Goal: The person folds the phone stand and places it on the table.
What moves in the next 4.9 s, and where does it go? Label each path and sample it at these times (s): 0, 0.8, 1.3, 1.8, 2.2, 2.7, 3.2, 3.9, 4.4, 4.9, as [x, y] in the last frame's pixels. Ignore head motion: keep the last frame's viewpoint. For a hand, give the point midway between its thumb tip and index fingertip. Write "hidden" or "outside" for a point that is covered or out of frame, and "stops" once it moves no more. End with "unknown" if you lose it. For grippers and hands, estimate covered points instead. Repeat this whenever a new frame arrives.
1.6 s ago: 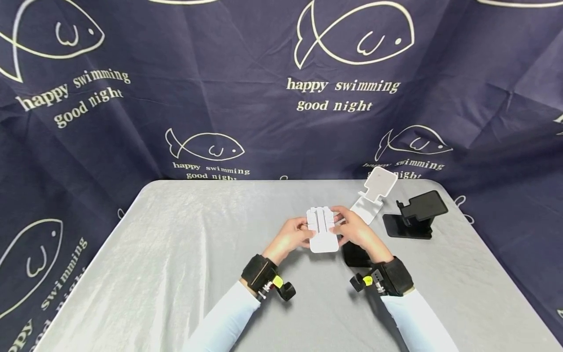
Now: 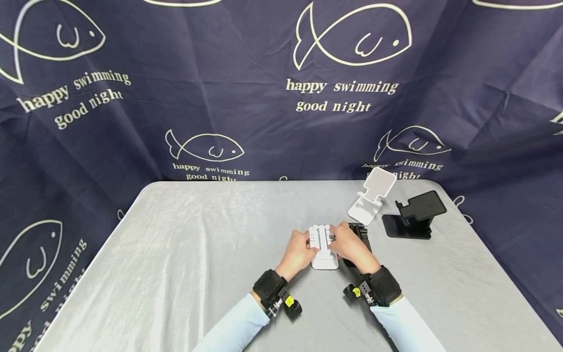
white folding phone stand: [323, 247] [322, 248] [319, 260] stops
white folding phone stand: [372, 197] [372, 197] [372, 197] [372, 195] [374, 195] [374, 195] [369, 191] [328, 192] [305, 205] [305, 206]
left hand: [312, 249] [310, 251] [325, 210] [354, 195] [360, 191] [355, 193] [348, 189] [305, 191] [285, 202] [285, 204]
right hand: [329, 238] [328, 239] [342, 223] [382, 189] [390, 183] [388, 185] [383, 180] [342, 172] [316, 183] [314, 184]

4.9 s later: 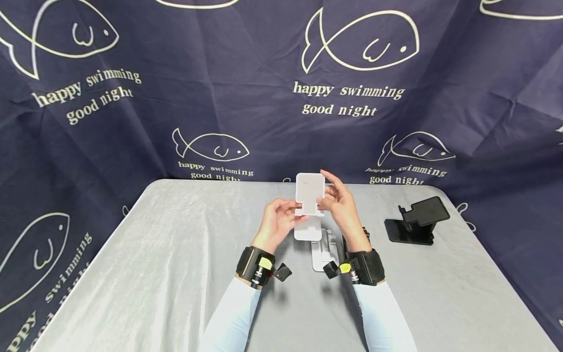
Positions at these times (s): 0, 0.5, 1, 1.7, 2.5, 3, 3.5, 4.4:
left hand: [289, 205] [264, 194] [279, 198] [299, 202] [298, 204] stops
right hand: [319, 186] [320, 185] [319, 184] [317, 185] [319, 178] [302, 195] stops

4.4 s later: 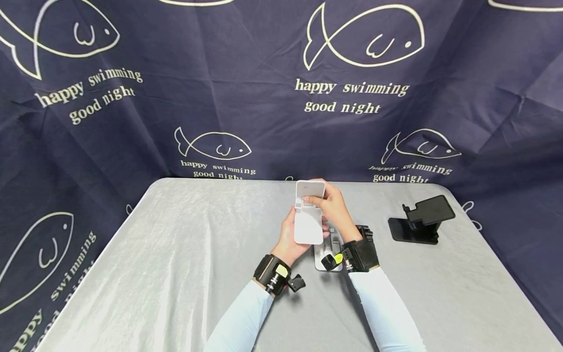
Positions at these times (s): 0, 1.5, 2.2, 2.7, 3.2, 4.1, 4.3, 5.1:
white folding phone stand: [309, 211] [303, 212] [294, 215] [296, 213] [296, 213] [298, 212] [299, 210] [297, 234]
left hand: [302, 207] [298, 205] [286, 201] [287, 200] [291, 201] [287, 195] [288, 194] [288, 235]
right hand: [303, 192] [300, 185] [291, 213] [288, 229] [288, 233] [309, 204] [310, 205] [305, 224]

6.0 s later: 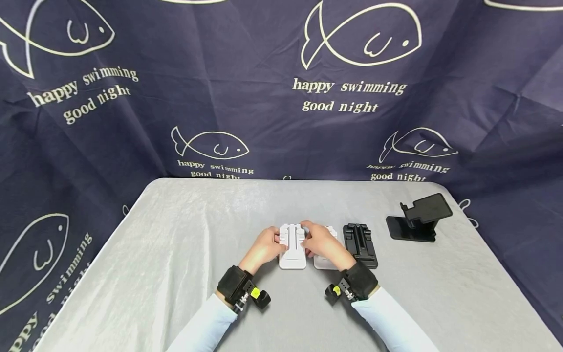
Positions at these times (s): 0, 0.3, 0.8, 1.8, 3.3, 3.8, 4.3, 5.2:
black folding phone stand: [418, 218] [418, 218] [418, 218] [418, 218] [412, 206] [371, 195] [326, 203] [302, 206]
left hand: [281, 245] [280, 244] [282, 245] [282, 245] [281, 246] [268, 195] [298, 196] [293, 197]
right hand: [300, 236] [298, 235] [297, 236] [427, 182] [420, 192] [375, 179] [324, 185] [292, 198]

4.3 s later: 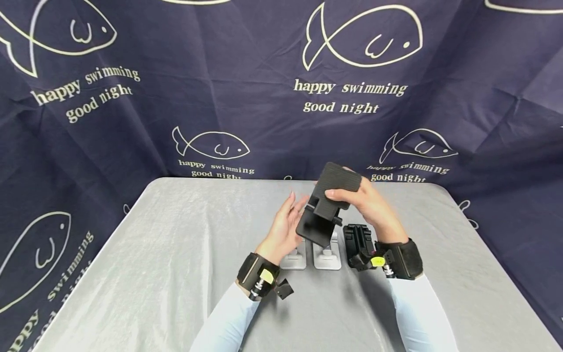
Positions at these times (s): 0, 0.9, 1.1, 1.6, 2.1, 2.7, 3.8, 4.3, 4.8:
black folding phone stand: [326, 203] [303, 206] [303, 207] [304, 209] [303, 211] [303, 211] [304, 212] [303, 215] [301, 219]
right hand: [324, 185] [292, 198] [293, 200] [294, 199] [294, 201] [293, 192] [295, 173] [295, 188] [296, 193]

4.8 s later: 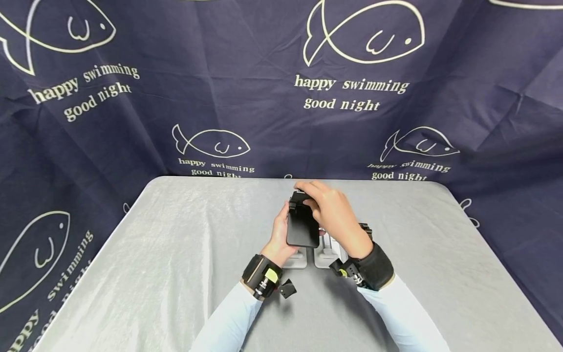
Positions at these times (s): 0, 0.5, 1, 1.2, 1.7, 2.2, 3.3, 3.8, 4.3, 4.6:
black folding phone stand: [303, 219] [300, 223] [297, 217] [296, 217] [297, 217] [297, 217] [300, 215] [303, 212] [298, 214] [293, 213]
left hand: [295, 202] [292, 203] [292, 201] [294, 201] [296, 204] [290, 200] [287, 198] [290, 203] [288, 206] [280, 203]
right hand: [298, 193] [297, 203] [285, 223] [281, 228] [283, 230] [290, 221] [307, 201] [310, 199] [305, 201] [298, 199]

